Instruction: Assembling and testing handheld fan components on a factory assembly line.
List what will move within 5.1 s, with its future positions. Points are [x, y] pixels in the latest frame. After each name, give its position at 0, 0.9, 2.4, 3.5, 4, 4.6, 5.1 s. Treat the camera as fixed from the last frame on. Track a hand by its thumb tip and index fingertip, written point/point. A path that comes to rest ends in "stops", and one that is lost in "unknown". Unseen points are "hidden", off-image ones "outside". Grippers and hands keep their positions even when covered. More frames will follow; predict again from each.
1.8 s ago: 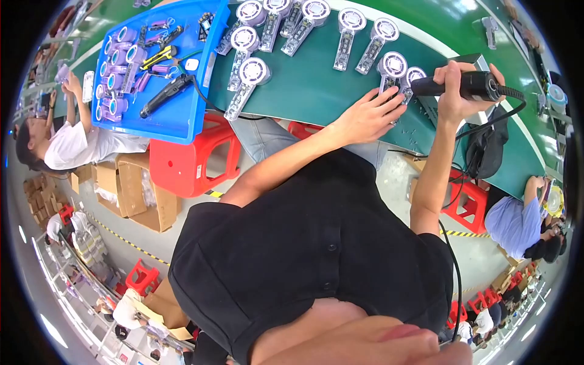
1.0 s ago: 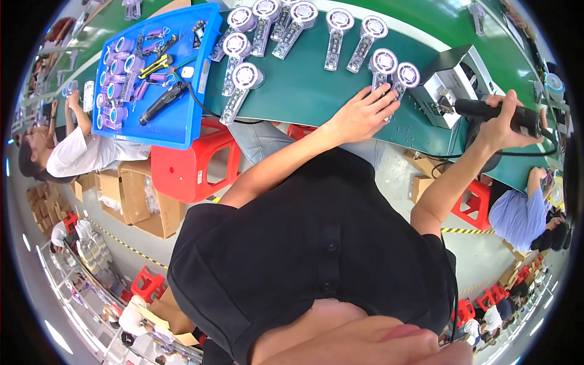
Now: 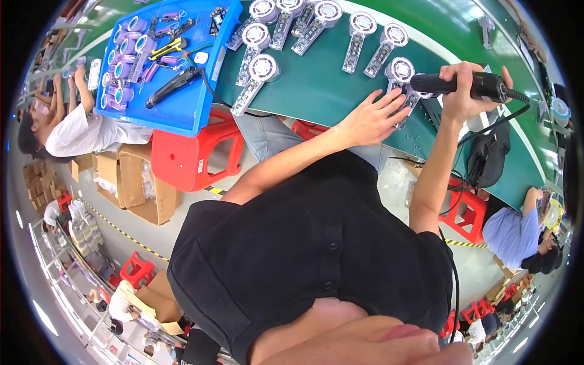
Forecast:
black electric screwdriver: [459, 86] [473, 105] [490, 117] [438, 74] [509, 132] [483, 132] [465, 139]
purple handheld fan: [412, 99] [412, 99] [412, 99] [412, 99] [412, 99] [426, 94] [428, 93]
right hand: [462, 62]/[500, 67] [481, 84]/[517, 96] [502, 92]/[527, 98] [419, 53]/[464, 47] [519, 108]/[545, 131] [498, 116]/[524, 120] [470, 124]/[506, 129]

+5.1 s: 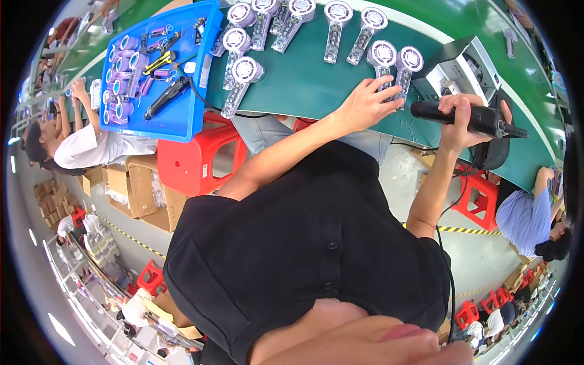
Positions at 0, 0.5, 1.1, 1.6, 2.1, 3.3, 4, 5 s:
black electric screwdriver: [458, 116] [452, 127] [505, 129] [494, 97] [460, 95] [445, 99] [445, 98] [496, 97]
purple handheld fan: [407, 70] [407, 71] [407, 67] [410, 60] stops
left hand: [391, 112]/[401, 103] [393, 112]/[401, 103] [398, 106]/[406, 98] [395, 101]/[407, 90] [393, 100]/[406, 88] [386, 101]/[403, 90] [387, 100]/[403, 90] [394, 85]/[398, 74]
right hand: [462, 99]/[503, 101] [449, 121]/[447, 118] [521, 112]/[549, 131] [502, 70]/[532, 82] [460, 73]/[502, 75] [433, 94]/[480, 77] [434, 92]/[481, 73] [503, 68]/[539, 84]

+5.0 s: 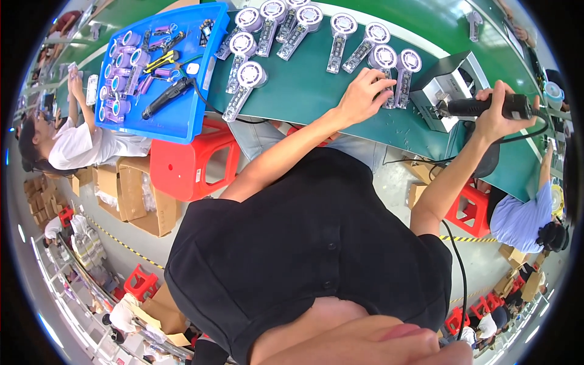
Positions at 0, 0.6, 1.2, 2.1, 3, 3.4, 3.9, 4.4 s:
black electric screwdriver: [487, 108] [453, 106] [429, 106] [473, 149] [475, 157] [475, 161] [479, 170] [490, 154]
purple handheld fan: hidden hidden hidden outside outside outside outside [271, 79]
purple handheld fan: [474, 25] [474, 25] [474, 25] [474, 25] [474, 25] [492, 0] [480, 18] [300, 88]
left hand: [390, 96]/[395, 86] [392, 100]/[393, 84] [390, 99]/[391, 84] outside [440, 5]/outside [447, 19]/outside [410, 12]/outside [299, 109]/[283, 105]
right hand: [495, 81]/[528, 95] [461, 88]/[504, 93] [413, 92]/[453, 88] [495, 159]/[508, 157] [492, 129]/[488, 118] [496, 183]/[506, 169] [502, 188]/[517, 175] [517, 165]/[506, 156]

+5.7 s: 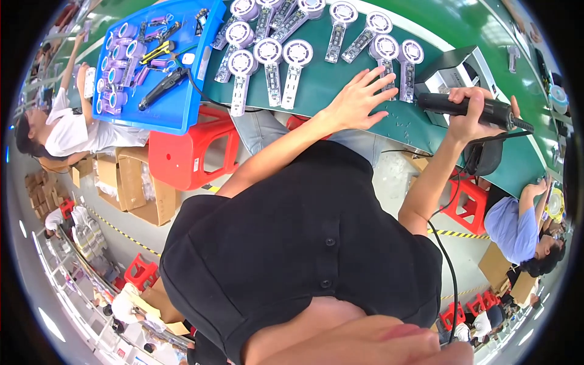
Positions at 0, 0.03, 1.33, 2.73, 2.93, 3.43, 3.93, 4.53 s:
black electric screwdriver: [467, 109] [465, 108] [450, 109] [490, 101] [473, 103] [447, 106] [435, 111] [471, 163]
left hand: [385, 111]/[395, 93] [385, 111]/[395, 92] [381, 107]/[390, 95] [379, 108]/[393, 95] [379, 108]/[392, 92] [379, 106]/[393, 90] [377, 102]/[391, 90] [408, 106]/[397, 68]
right hand: [476, 90]/[513, 98] [474, 90]/[512, 97] [450, 90]/[490, 94] [500, 76]/[525, 85] [482, 81]/[511, 83] [443, 87]/[490, 86] [420, 93]/[466, 94] [470, 151]/[504, 165]

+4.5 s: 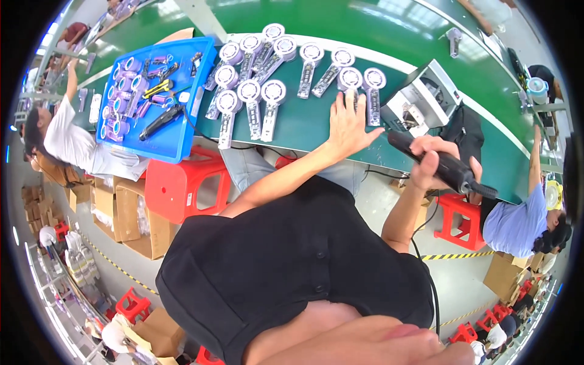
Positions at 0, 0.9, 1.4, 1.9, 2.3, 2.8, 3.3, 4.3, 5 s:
black electric screwdriver: [433, 161] [460, 191] [463, 210] [459, 215] [467, 193] [462, 122] [449, 103] [396, 84] [397, 89]
purple handheld fan: [350, 88] outside outside stops
purple handheld fan: [373, 92] outside [366, 7] stops
purple handheld fan: [454, 41] [454, 41] [454, 41] [441, 35] [385, 63] [361, 77] [351, 93] [351, 94] [354, 100]
purple handheld fan: [335, 69] [335, 69] [335, 69] [335, 69] [335, 69] [336, 65] [335, 85] stops
left hand: [377, 129]/[362, 95] [381, 19]/[385, 11] [423, 30]/[423, 17] [419, 42]/[422, 38] [365, 83]/[376, 67] [345, 93]/[355, 73] [348, 120]/[356, 100] [351, 129]/[356, 112] [352, 141]/[357, 116]
right hand: [428, 149]/[469, 154] [469, 186]/[489, 199] [470, 209]/[484, 224] [468, 213]/[483, 225] [483, 196]/[502, 195] [467, 101]/[497, 106] [453, 77]/[480, 76] [390, 65]/[426, 58] [393, 70]/[427, 61]

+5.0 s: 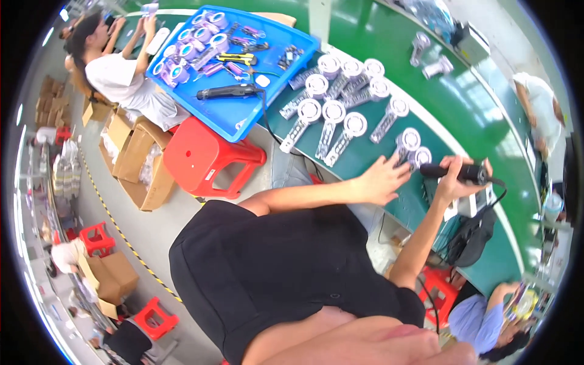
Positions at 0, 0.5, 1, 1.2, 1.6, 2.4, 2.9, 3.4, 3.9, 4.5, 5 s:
black electric screwdriver: [454, 172] [487, 207] [483, 202] [480, 199] [458, 168] [451, 157] [448, 158] [489, 207] [485, 196] [486, 199] [480, 195]
left hand: [394, 194]/[408, 175] [291, 285]/[295, 294] [273, 280]/[282, 288] [271, 284]/[283, 289] [264, 280]/[283, 289] [270, 274]/[283, 284] [283, 278]/[292, 286] [300, 289]/[305, 293] [309, 306]/[328, 307] [311, 297]/[326, 297] [329, 312]/[326, 307]
right hand: [458, 155]/[486, 160] [497, 189]/[520, 202] [495, 183]/[516, 191] [492, 181]/[511, 186] [462, 151]/[494, 155] [442, 138]/[475, 137] [437, 139]/[470, 137] [499, 188]/[520, 202] [496, 179]/[516, 185] [496, 180]/[518, 187] [493, 176]/[512, 178]

